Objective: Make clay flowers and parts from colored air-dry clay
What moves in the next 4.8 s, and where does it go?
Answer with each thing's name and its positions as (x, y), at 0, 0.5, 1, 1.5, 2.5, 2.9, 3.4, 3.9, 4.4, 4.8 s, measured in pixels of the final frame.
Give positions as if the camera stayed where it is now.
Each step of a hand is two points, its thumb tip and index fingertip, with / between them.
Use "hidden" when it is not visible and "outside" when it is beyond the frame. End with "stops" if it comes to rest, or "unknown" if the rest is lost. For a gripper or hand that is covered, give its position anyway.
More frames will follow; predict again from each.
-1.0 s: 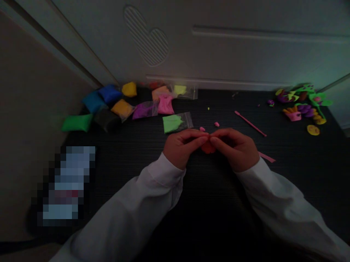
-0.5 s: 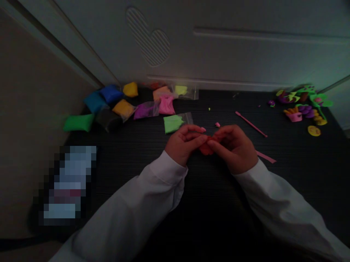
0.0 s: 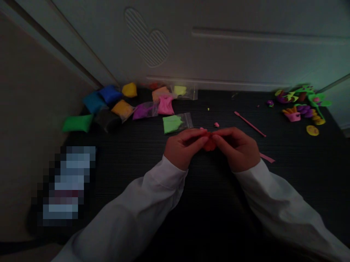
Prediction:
red clay piece: (209, 142) (209, 148) (209, 140) (209, 144) (213, 139) (213, 135) (213, 137) (210, 141) (211, 143) (212, 146)
left hand: (207, 139)/(208, 132) (208, 141)/(199, 122) (209, 141)/(204, 131) (210, 143)/(207, 134) (210, 143)/(204, 132) (212, 145)/(209, 127) (209, 142)/(206, 132) (206, 138)/(206, 133) (209, 141)/(210, 132) (212, 145)/(214, 138)
right hand: (214, 138)/(213, 136) (213, 143)/(211, 133) (213, 141)/(213, 134) (216, 143)/(223, 142) (218, 136)/(220, 131) (218, 136)/(219, 125) (220, 135)/(218, 129) (216, 140)/(216, 134) (215, 140)/(212, 135) (215, 141)/(214, 139)

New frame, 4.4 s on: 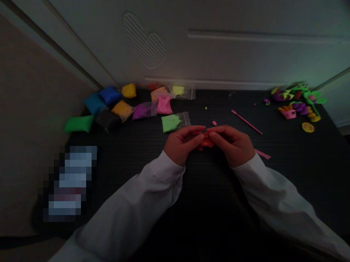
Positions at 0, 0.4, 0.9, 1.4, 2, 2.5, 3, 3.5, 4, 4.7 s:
red clay piece: (207, 140) (208, 143) (203, 135) (206, 138) (205, 138) (204, 135) (205, 130) (206, 128) (205, 127) (205, 131)
left hand: (205, 138)/(206, 129) (208, 142)/(210, 135) (201, 133)/(199, 129) (204, 136)/(207, 132) (205, 137)/(206, 133) (203, 134)/(203, 131) (203, 136)/(203, 133) (203, 134)/(205, 134) (200, 133)/(202, 134) (200, 133)/(198, 127)

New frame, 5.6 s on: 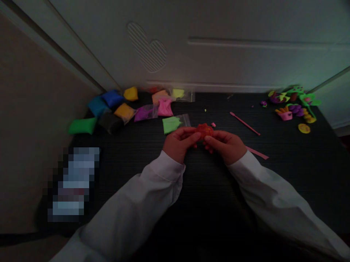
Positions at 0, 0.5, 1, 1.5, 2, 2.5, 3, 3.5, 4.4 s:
red clay piece: (205, 132) (206, 133) (205, 132) (202, 132) (203, 137) (205, 139) (204, 142) (205, 142) (207, 144)
left hand: (200, 136)/(198, 131) (201, 137)/(200, 133) (202, 137)/(199, 133) (202, 135)/(198, 128) (204, 137)/(206, 134) (204, 138)/(203, 134) (201, 137)/(202, 135) (202, 137)/(203, 135) (205, 141)/(206, 136)
right hand: (205, 139)/(203, 139) (205, 138)/(203, 138) (205, 139)/(205, 140) (207, 138)/(207, 139) (208, 139)/(207, 142) (208, 137)/(210, 138) stops

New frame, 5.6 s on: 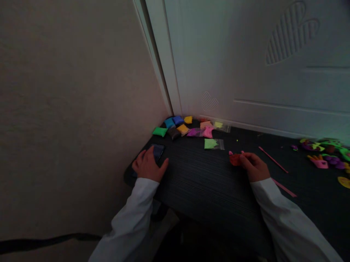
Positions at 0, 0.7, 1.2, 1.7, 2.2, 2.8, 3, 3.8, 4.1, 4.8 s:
red clay piece: (236, 159) (235, 160) (234, 160) (238, 166) (235, 161) (237, 162) (238, 162) (237, 167) stops
black smartphone: (151, 158) (151, 159) (165, 153) stops
left hand: (166, 159)/(153, 147) (156, 167)/(139, 152) (174, 159)/(160, 145) (240, 170)/(236, 170) (239, 164)/(239, 164) (238, 163)/(236, 165) (238, 161)/(237, 160) (237, 173)/(237, 162) stops
right hand: (239, 155)/(240, 157) (239, 156)/(239, 158) (238, 156)/(237, 157) (239, 166)/(238, 165) (241, 163)/(239, 163) (241, 162)/(240, 160) (242, 162)/(240, 161) (239, 173)/(238, 163) (240, 172)/(238, 163) (249, 162)/(245, 157)

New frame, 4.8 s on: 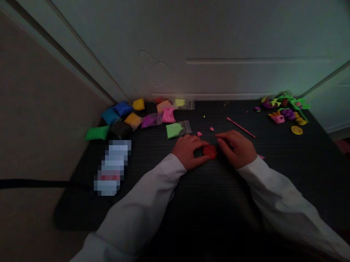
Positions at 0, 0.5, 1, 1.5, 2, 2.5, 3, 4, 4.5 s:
red clay piece: (210, 152) (211, 154) (211, 156) (212, 158) (211, 157) (210, 158) (210, 162) hidden hidden
left hand: (210, 160)/(209, 145) (226, 167)/(226, 147) (234, 174)/(228, 145) (216, 168)/(212, 148) (213, 166)/(210, 147) (212, 165)/(211, 152) (216, 170)/(216, 152) (177, 142)/(179, 136) (177, 141)/(178, 135)
right hand: (220, 142)/(215, 136) (227, 136)/(224, 124) (229, 137)/(224, 126) (229, 137)/(224, 129) (216, 138)/(214, 130) (309, 62)/(332, 33) outside (181, 157)/(177, 138) (182, 156)/(179, 135)

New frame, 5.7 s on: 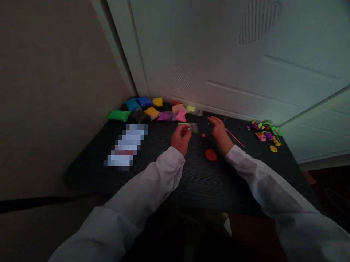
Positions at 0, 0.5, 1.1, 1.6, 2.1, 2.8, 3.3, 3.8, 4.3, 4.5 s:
red clay piece: (211, 155) (211, 154) (220, 134) (211, 136) (211, 138) (212, 139) (211, 139) (210, 140) (211, 142) (210, 143)
left hand: (190, 132)/(191, 128) (202, 138)/(204, 137) (214, 137)/(214, 135) (207, 139)/(207, 138) (208, 138)/(207, 137) (209, 140)/(209, 138) (208, 138)/(207, 137) (208, 138)/(207, 138) (210, 143)/(209, 144) (211, 143)/(210, 144)
right hand: (215, 128)/(209, 119) (210, 156)/(212, 149) (218, 137)/(220, 129) (211, 139)/(210, 136) (211, 139)/(209, 137) (211, 139)/(210, 139) (214, 137)/(212, 138) (212, 139)/(211, 137) (213, 138)/(211, 140) (212, 140)/(210, 140)

